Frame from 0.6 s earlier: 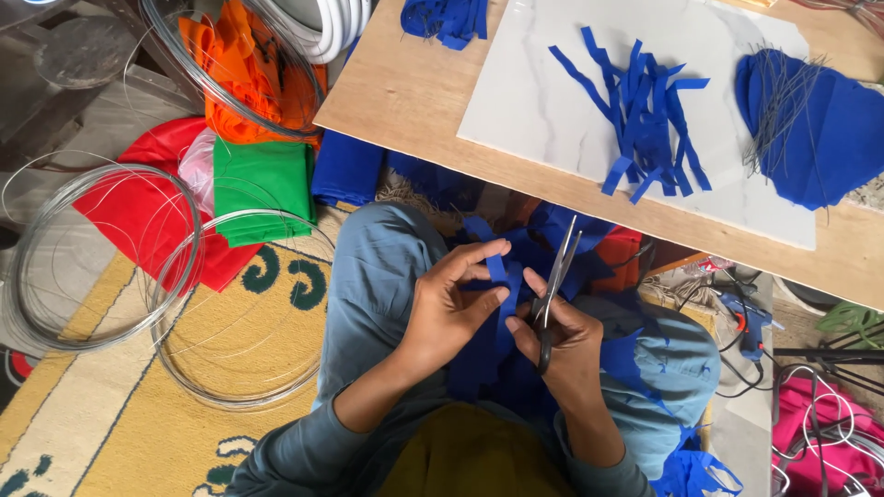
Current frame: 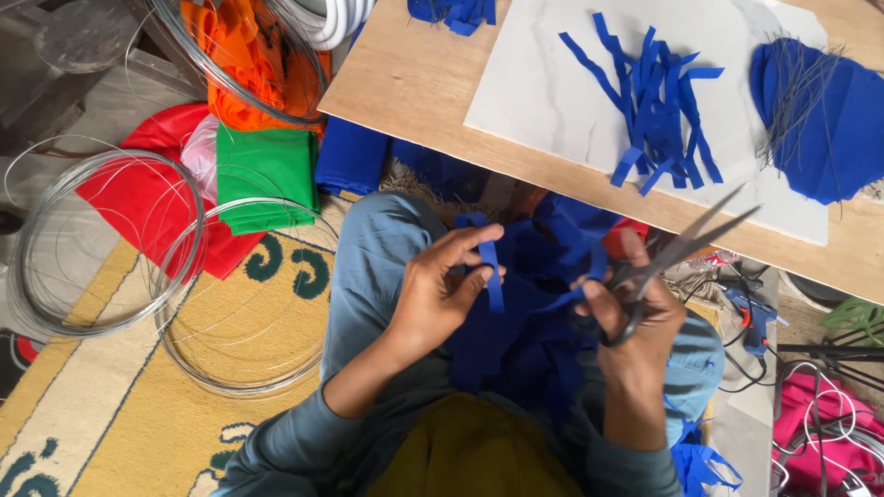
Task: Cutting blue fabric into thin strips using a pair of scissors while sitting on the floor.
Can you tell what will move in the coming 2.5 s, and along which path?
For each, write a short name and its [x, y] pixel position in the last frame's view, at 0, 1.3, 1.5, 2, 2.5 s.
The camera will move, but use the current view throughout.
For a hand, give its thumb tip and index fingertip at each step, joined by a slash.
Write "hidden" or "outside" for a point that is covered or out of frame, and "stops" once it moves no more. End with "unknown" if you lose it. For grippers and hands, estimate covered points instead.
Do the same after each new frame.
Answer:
metal scissors with black handles: [655, 268] [578, 296] [559, 304] [561, 335] [569, 343]
thin blue fabric strip: [490, 265] [510, 292] [516, 283] [512, 287] hidden
left hand: [485, 265]/[498, 221] [510, 298]/[501, 245] [519, 298]/[507, 244] [497, 257]/[481, 201] [521, 290]/[530, 263]
right hand: [592, 283]/[640, 235] [524, 322]/[575, 259] [516, 327]/[567, 265] [523, 363]/[569, 288] [540, 380]/[581, 290]

